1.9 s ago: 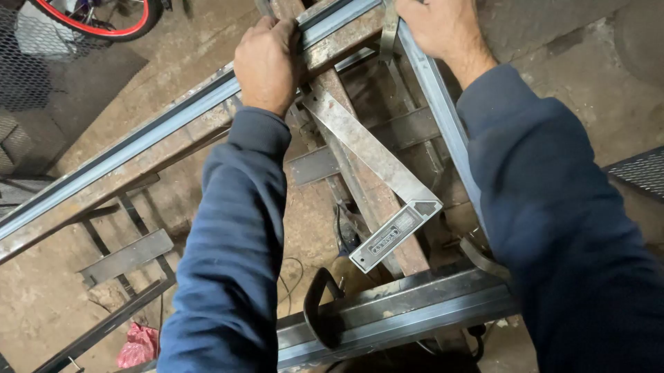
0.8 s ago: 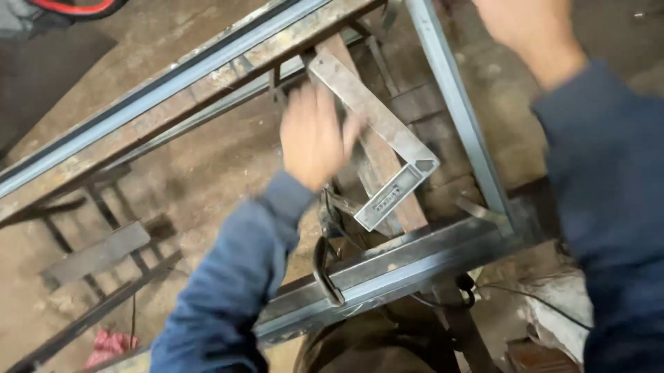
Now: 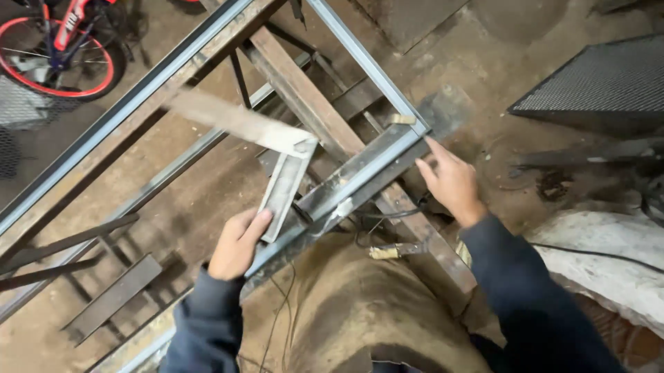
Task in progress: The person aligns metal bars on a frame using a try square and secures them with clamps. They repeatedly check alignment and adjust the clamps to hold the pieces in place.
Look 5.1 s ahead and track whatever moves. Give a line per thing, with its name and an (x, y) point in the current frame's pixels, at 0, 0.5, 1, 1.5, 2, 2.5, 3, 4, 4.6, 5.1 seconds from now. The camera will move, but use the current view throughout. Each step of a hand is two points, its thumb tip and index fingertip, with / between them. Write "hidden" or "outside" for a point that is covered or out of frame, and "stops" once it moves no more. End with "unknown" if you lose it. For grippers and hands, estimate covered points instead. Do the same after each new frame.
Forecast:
metal try square: (272, 140) (252, 243) (237, 265) (157, 355) outside outside outside outside outside outside
left hand: (268, 214)/(272, 227) (252, 304)/(269, 311) (260, 339)/(276, 341) outside outside outside outside outside outside outside
right hand: (419, 161)/(427, 139) (418, 134)/(420, 131) (425, 129)/(426, 134) (254, 357)/(223, 340) outside outside outside outside outside outside

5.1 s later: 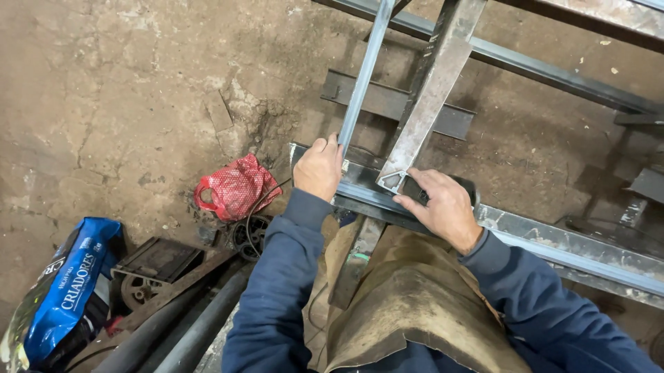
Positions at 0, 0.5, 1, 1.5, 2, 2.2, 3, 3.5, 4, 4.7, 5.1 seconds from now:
metal try square: (411, 139) (388, 148) (356, 154) (353, 151) (345, 147) (346, 145) (347, 141) (349, 141) stops
short blue-grey steel bar: (366, 67) (352, 104) (346, 119) (346, 111) (351, 95) (352, 90) (360, 65) (369, 34) (374, 25) stops
left hand: (341, 147)/(334, 135) (326, 201)/(320, 185) (329, 198)/(320, 187) (323, 198)/(318, 186) (324, 200)/(319, 186) (324, 199)/(320, 186) (324, 201)/(319, 186) (318, 156)/(319, 157) (356, 50)/(353, 43) (356, 51)/(359, 41) (346, 39)/(357, 36)
right hand: (398, 200)/(412, 171) (383, 205)/(394, 174) (356, 207)/(365, 176) (350, 205)/(361, 175) (342, 202)/(353, 173) stops

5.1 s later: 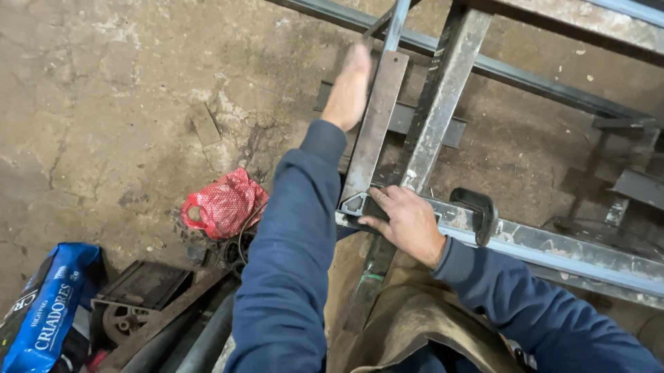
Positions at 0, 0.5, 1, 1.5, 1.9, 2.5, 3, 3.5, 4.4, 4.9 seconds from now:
metal try square: (366, 154) (363, 164) (360, 174) (361, 174) (361, 173) (362, 176) (361, 175) (414, 164) (429, 122) (417, 124)
short blue-grey steel bar: (393, 39) hidden hidden hidden hidden (358, 146) (357, 145) (365, 142) (365, 142) (368, 135)
left hand: (363, 54)/(368, 50) (302, 161)/(313, 151) (344, 228)/(333, 206) (343, 225)/(333, 207) (343, 222)/(336, 207) (342, 221)/(334, 208) (340, 220)/(334, 208) (346, 221)/(335, 206) (346, 237)/(337, 224) (332, 240)/(328, 235)
right hand: (361, 225)/(372, 192) (363, 224)/(373, 194) (363, 226)/(372, 193) (363, 226)/(373, 193) (363, 225)/(373, 192) (365, 227)/(374, 194) (365, 226)/(374, 193) (407, 211)/(423, 181) (419, 162)/(435, 137) (363, 179)/(376, 173)

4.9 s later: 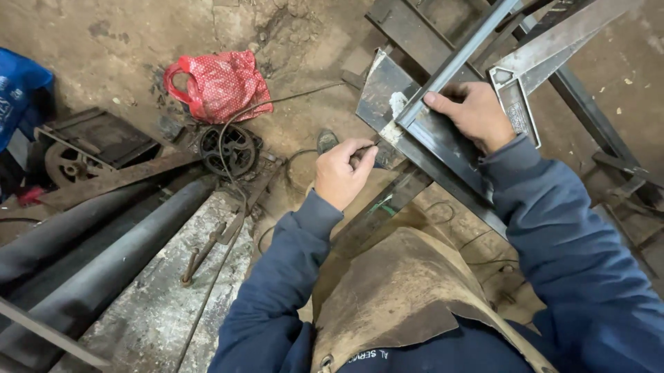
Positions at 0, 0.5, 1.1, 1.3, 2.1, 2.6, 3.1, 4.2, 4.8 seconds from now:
metal try square: (530, 60) (530, 60) (530, 60) (530, 60) (530, 60) (530, 60) (530, 60) (522, 62) (448, 92)
short blue-grey steel bar: (472, 45) (467, 39) (446, 37) (449, 28) (450, 23) (471, 34) (467, 40) (467, 51) (470, 40)
left hand: (375, 151)/(371, 144) (400, 147)/(393, 115) (391, 109)/(380, 88) (387, 84)/(379, 82) (388, 85)/(377, 85) (402, 111)/(396, 107) (400, 130)/(394, 112) (403, 145)/(394, 117) (402, 147)/(394, 117)
right hand: (427, 100)/(437, 101) (429, 99)/(437, 103) (418, 76)/(420, 83) (407, 102)/(413, 75) (411, 94)/(421, 91) (440, 65)/(432, 65) (424, 106)/(423, 82) (502, 118)/(537, 104) (435, 161)/(452, 125)

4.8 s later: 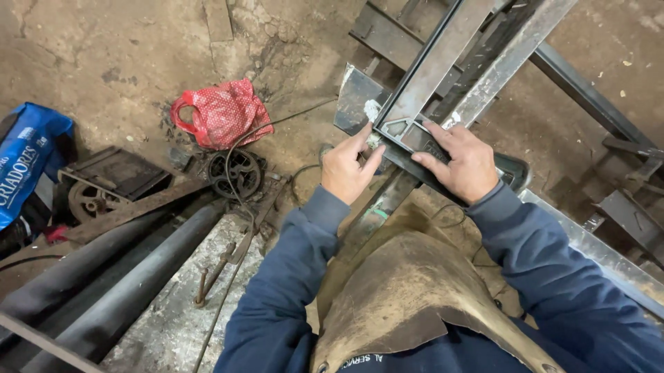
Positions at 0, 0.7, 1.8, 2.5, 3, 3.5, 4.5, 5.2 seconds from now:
metal try square: (417, 93) (415, 88) (420, 85) (424, 82) (424, 82) (441, 78) (502, 54) (492, 49)
short blue-grey steel bar: (431, 44) (428, 41) (440, 29) (448, 14) (437, 24) (436, 41) stops
left hand: (381, 150)/(370, 122) (382, 149)/(370, 123) (371, 136)/(368, 118) (431, 49)/(423, 35) (424, 45)/(425, 35) (409, 49)/(408, 30) (374, 149)/(369, 123) (370, 148)/(365, 122)
right hand: (415, 159)/(427, 124) (412, 157)/(424, 121) (412, 159)/(426, 122) (409, 160)/(425, 123) (410, 160)/(426, 123) (422, 154)/(448, 118) (466, 108)/(499, 92) (390, 155)/(395, 132)

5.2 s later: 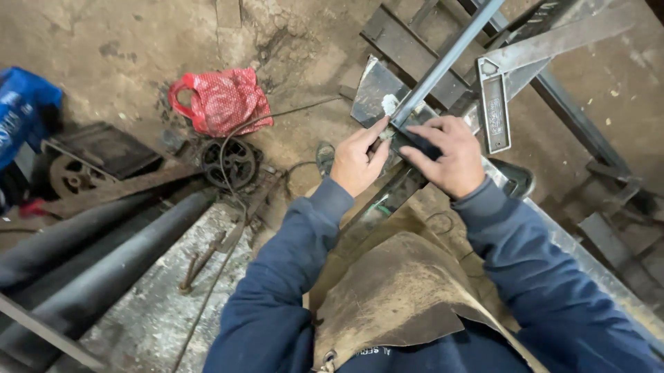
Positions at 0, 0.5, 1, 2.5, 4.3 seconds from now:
short blue-grey steel bar: (459, 48) (466, 41) (468, 38) hidden hidden
left hand: (387, 143)/(385, 116) (384, 142)/(385, 117) (386, 142)/(387, 114) (431, 330)/(429, 330) outside
right hand: (407, 151)/(414, 129) (399, 138)/(398, 123) (400, 136)/(399, 122) (326, 323)/(315, 320) outside

